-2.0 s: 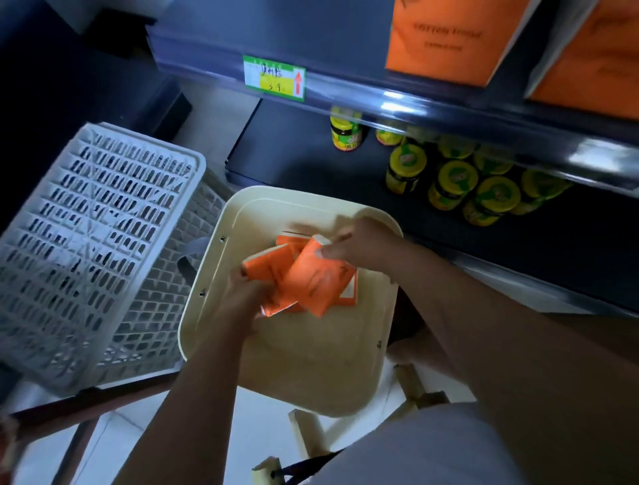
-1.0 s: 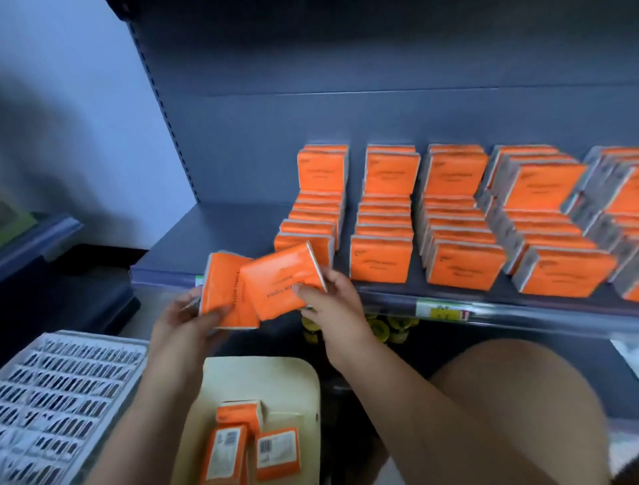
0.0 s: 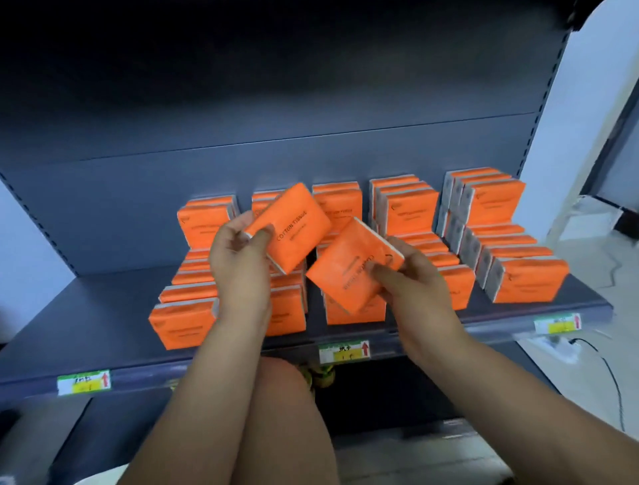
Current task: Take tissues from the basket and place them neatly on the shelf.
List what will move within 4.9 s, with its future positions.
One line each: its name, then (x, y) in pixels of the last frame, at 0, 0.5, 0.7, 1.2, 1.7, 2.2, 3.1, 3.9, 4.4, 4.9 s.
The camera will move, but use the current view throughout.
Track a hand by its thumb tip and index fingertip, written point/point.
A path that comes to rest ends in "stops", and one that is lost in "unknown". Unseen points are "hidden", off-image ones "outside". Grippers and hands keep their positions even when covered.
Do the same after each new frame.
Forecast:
orange tissue pack: (354, 265) (344, 228) (339, 220) (332, 227) (329, 226) (331, 224) (345, 220) stops
orange tissue pack: (291, 227) (272, 206) (258, 210) (253, 209) (255, 218) (263, 222) (275, 223) stops
left hand: (268, 228)/(255, 214) (260, 194)/(233, 194) (245, 196)/(224, 192) (239, 198)/(224, 193) (242, 206)/(229, 199) (248, 207)/(235, 203) (252, 224)/(257, 213) (256, 225)/(258, 215) (264, 223)/(252, 208) (233, 238)/(213, 221)
right hand: (369, 266)/(377, 243) (354, 228)/(354, 195) (347, 218)/(339, 188) (343, 222)/(326, 204) (341, 218)/(326, 200) (349, 215)/(337, 193) (295, 239)/(285, 220) (295, 238)/(285, 230) (296, 239)/(294, 238) (282, 246)/(282, 225)

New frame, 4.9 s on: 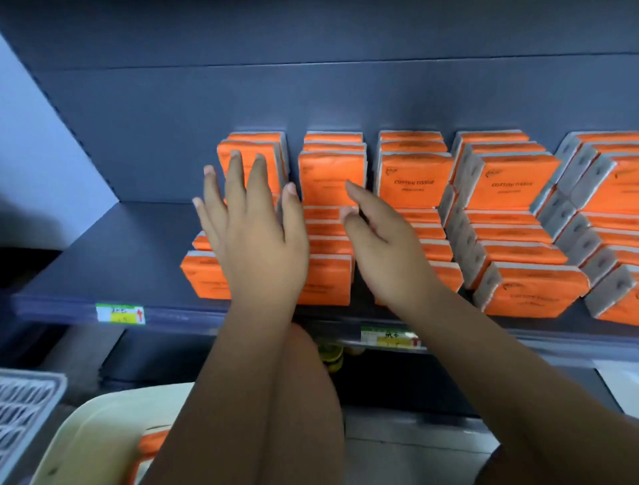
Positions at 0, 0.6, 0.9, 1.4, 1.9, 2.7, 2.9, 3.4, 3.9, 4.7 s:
orange tissue pack: hidden (180, 477) (180, 477) (180, 477) outside (146, 482) (131, 483) (85, 392) (93, 233) (229, 167)
orange tissue pack: hidden (177, 440) (177, 440) (177, 440) (164, 442) (171, 446) (150, 443) (117, 371) (157, 241) (274, 182)
left hand: (283, 190)/(260, 164) (58, 432)/(36, 404) (95, 474)/(80, 450) (141, 481)/(124, 483) outside/(130, 478) (136, 480)/outside outside (60, 424)/(47, 416) (47, 270)/(51, 235) (205, 169)/(215, 146)
right hand: (344, 209)/(346, 180) (99, 408)/(114, 360) (141, 446)/(157, 410) (175, 465)/(188, 447) (171, 460)/(176, 437) (167, 439)/(175, 424) (140, 442)/(150, 431) (115, 382)/(122, 366) (165, 244)/(153, 234) (309, 178)/(305, 165)

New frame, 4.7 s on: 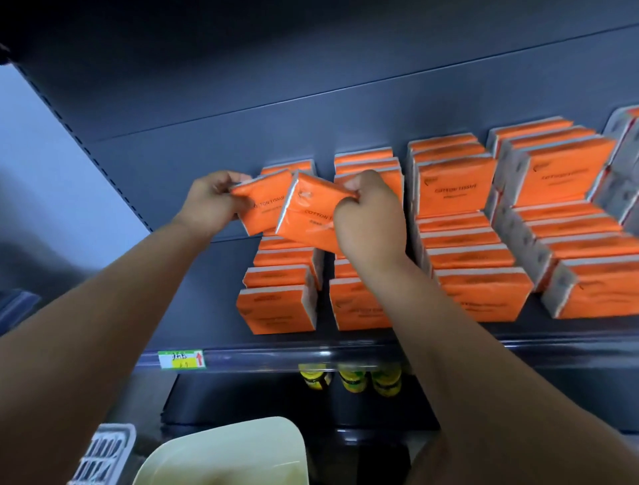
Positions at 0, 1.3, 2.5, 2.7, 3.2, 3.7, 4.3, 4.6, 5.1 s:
orange tissue pack: (264, 203) (277, 209) (275, 192) stops
orange tissue pack: (315, 212) (329, 207) (274, 222) stops
left hand: (244, 209)/(252, 186) (259, 210)/(259, 193) (254, 226)/(255, 227) (252, 230)/(260, 226) (237, 224)/(244, 223) (242, 222)/(235, 211) (188, 414)/(156, 401) outside outside
right hand: (351, 203)/(344, 191) (362, 207)/(361, 189) (294, 229)/(302, 202) (298, 230)/(303, 201) (297, 234)/(299, 203) (295, 237)/(300, 205) (207, 387)/(194, 352) outside/(209, 460) outside

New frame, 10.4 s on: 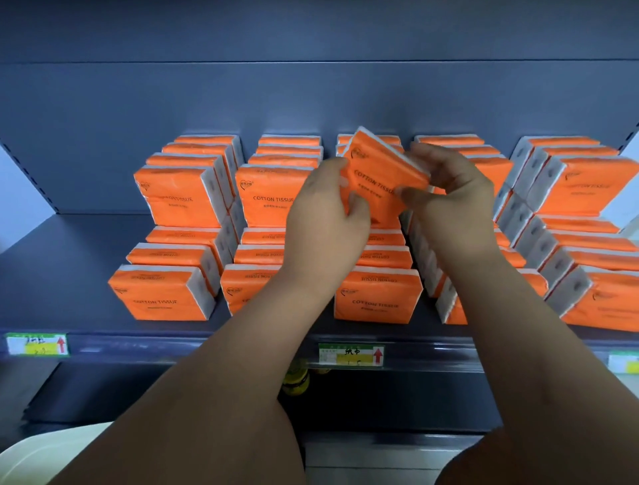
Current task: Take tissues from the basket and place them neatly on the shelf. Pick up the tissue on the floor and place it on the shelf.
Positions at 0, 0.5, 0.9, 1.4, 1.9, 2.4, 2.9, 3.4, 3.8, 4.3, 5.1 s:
orange tissue pack: (383, 178) (374, 187) (375, 193) stops
left hand: (354, 194)/(354, 162) (351, 203)/(355, 192) (352, 208)/(353, 190) (363, 213)/(358, 198) (370, 227)/(359, 196) outside unknown
right hand: (405, 198)/(410, 153) (407, 198)/(412, 155) (410, 197)/(413, 165) (419, 203)/(412, 169) (461, 201)/(454, 182) outside unknown

